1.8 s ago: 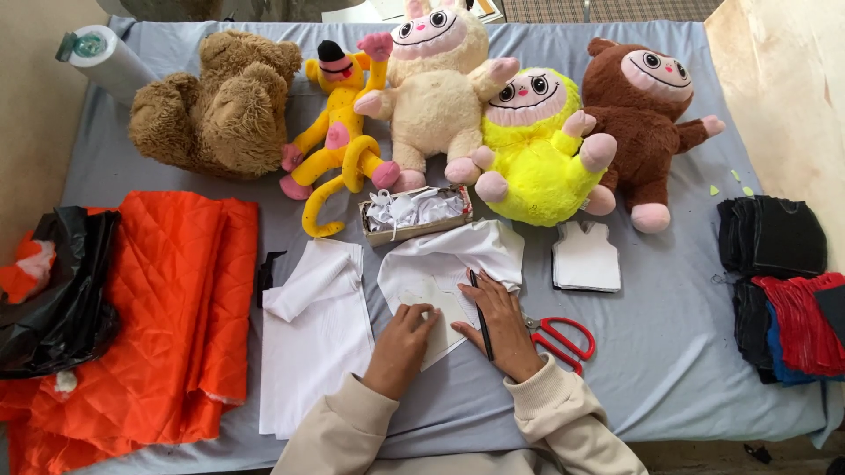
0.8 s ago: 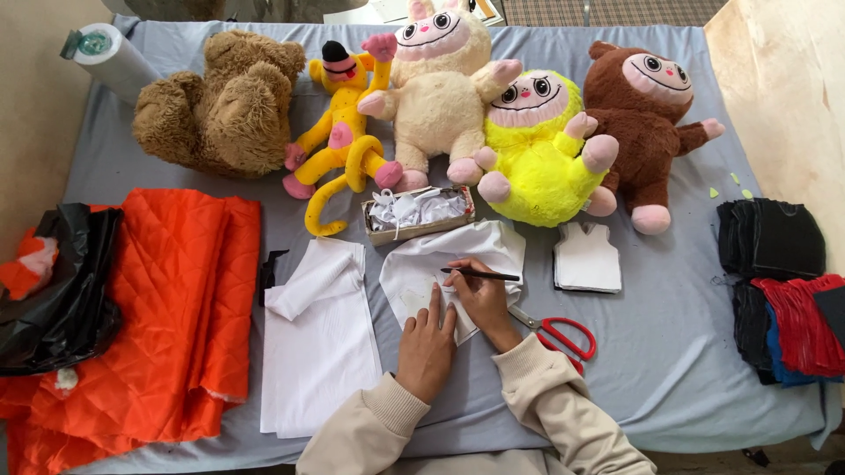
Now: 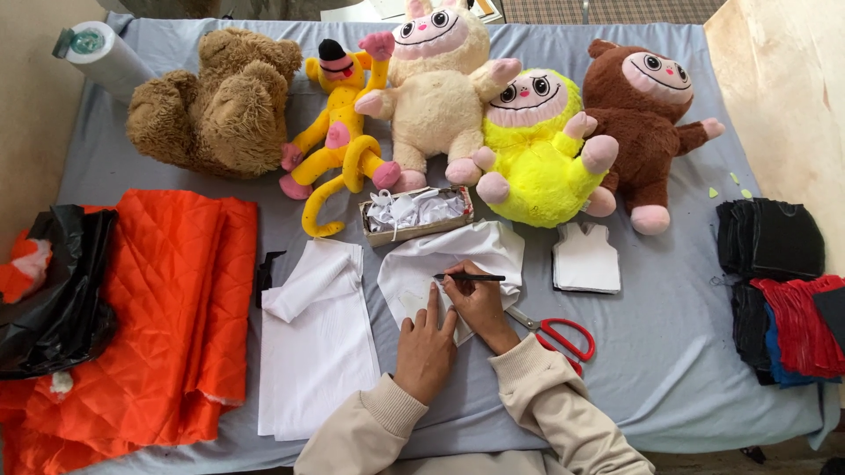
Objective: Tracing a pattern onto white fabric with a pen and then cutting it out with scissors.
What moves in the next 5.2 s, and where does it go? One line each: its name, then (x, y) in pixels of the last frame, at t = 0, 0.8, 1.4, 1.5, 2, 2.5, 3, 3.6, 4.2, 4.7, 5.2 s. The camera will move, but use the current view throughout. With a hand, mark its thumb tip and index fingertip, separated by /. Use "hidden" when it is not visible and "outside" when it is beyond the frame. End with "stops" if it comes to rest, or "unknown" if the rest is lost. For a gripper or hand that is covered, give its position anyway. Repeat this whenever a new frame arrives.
right hand: (445, 278)/(447, 277) (448, 281)/(449, 280) (448, 281)/(451, 281) (450, 280)/(450, 280) (451, 283)/(451, 283) (449, 282)/(450, 282) (452, 285)/(453, 287) (453, 285)/(453, 288) (456, 286)/(458, 289) (456, 287)/(458, 288) (462, 287)/(465, 289)

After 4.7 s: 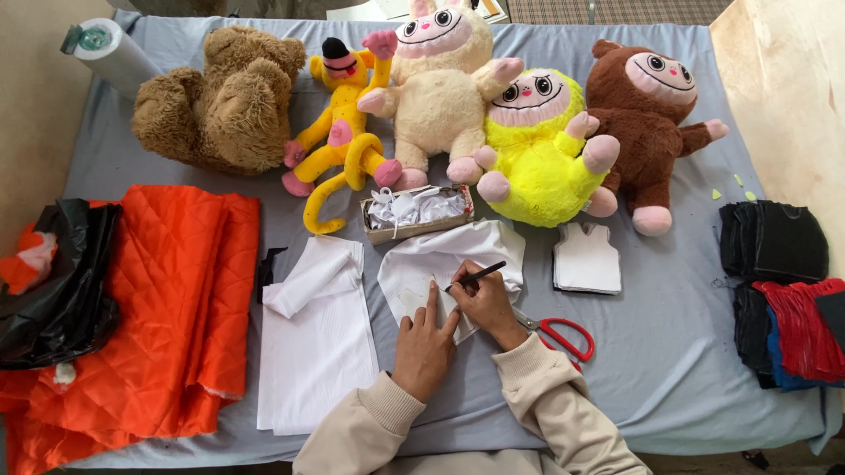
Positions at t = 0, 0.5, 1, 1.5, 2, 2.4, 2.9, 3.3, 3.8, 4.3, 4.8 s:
black pen: (475, 276) (483, 277) (487, 279) (490, 283) (493, 288) (494, 292) (500, 300) (500, 303) (500, 285) (455, 250) (450, 254)
right hand: (456, 286)/(457, 287) (462, 285)/(465, 287) (466, 287)/(468, 290) (466, 288)/(469, 291) (472, 296)/(474, 301) (472, 297)/(473, 300) (478, 310)/(480, 313) (479, 314)/(482, 316) (471, 291)/(473, 294) (438, 265)/(437, 265) (433, 270)/(433, 267)

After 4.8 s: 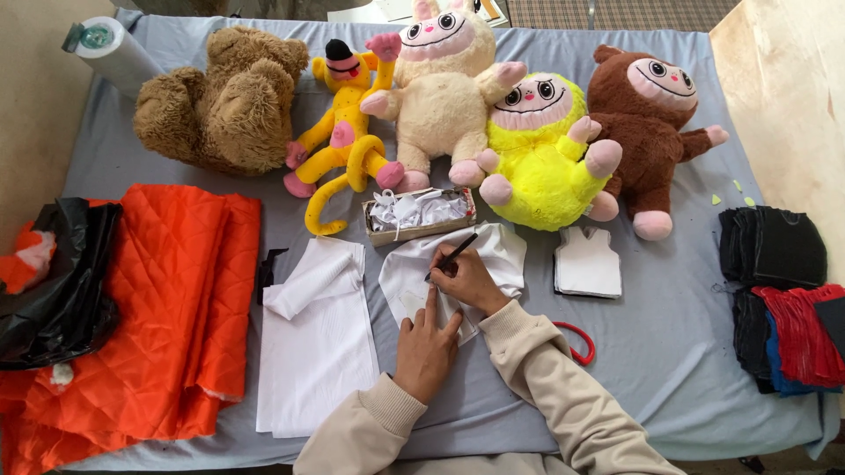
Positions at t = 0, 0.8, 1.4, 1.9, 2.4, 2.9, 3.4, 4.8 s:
black pen: (452, 257) (458, 252) (442, 262) (437, 262) (435, 260) (435, 259) (438, 254) (429, 262)
right hand: (434, 273)/(434, 271) (440, 269)/(443, 269) (429, 283)/(427, 282) (425, 286)/(427, 284) (426, 281)/(426, 277) (426, 281)/(426, 277) (426, 273)/(427, 271) (417, 283)/(417, 280)

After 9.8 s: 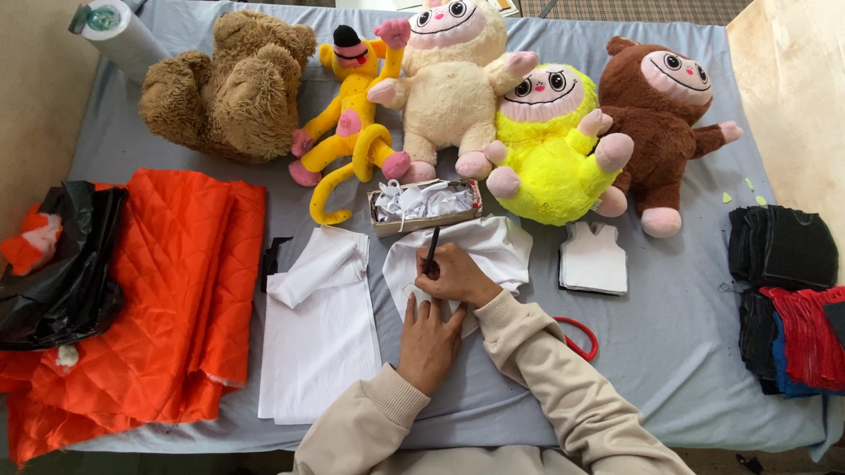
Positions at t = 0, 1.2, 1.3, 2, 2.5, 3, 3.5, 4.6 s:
black pen: (432, 253) (407, 270) (404, 268) (402, 259) (413, 270) (411, 275) (404, 274) (402, 274)
right hand: (424, 278)/(424, 275) (406, 294)/(409, 290) (404, 291)/(407, 288) (400, 283)/(403, 279) (408, 299)/(406, 301) (407, 304)/(407, 305) stops

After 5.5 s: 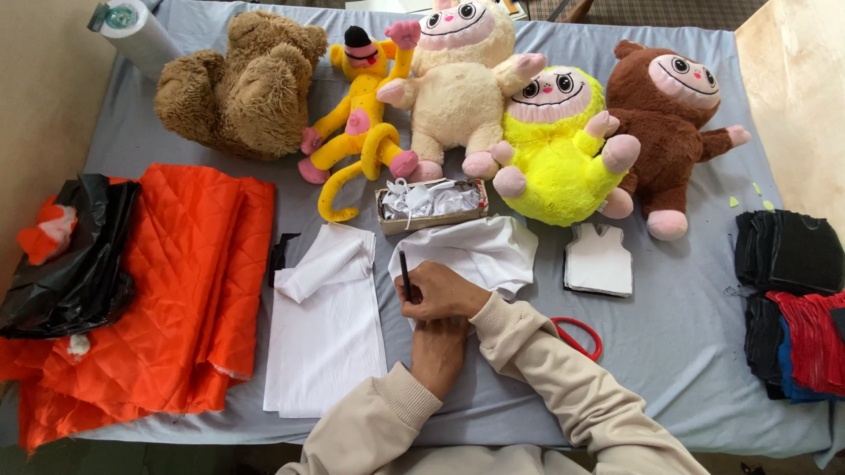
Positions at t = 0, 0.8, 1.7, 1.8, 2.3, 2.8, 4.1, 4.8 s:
black pen: (407, 278) (397, 286) (494, 319) (472, 321) (443, 328) (437, 335) (457, 356) (461, 362)
left hand: (447, 324)/(459, 303) (449, 323)/(456, 313) (428, 305)/(445, 298) (428, 307)/(443, 297) (422, 313)/(444, 299) (421, 318)/(444, 302) (433, 332)/(450, 301) (435, 339)/(455, 301)
right hand: (407, 307)/(408, 304) (402, 310)/(404, 301) (456, 316)/(455, 316) (441, 325)/(439, 323) (422, 325)/(422, 325) (420, 329)/(421, 329) (434, 353)/(436, 353) (442, 360)/(439, 359)

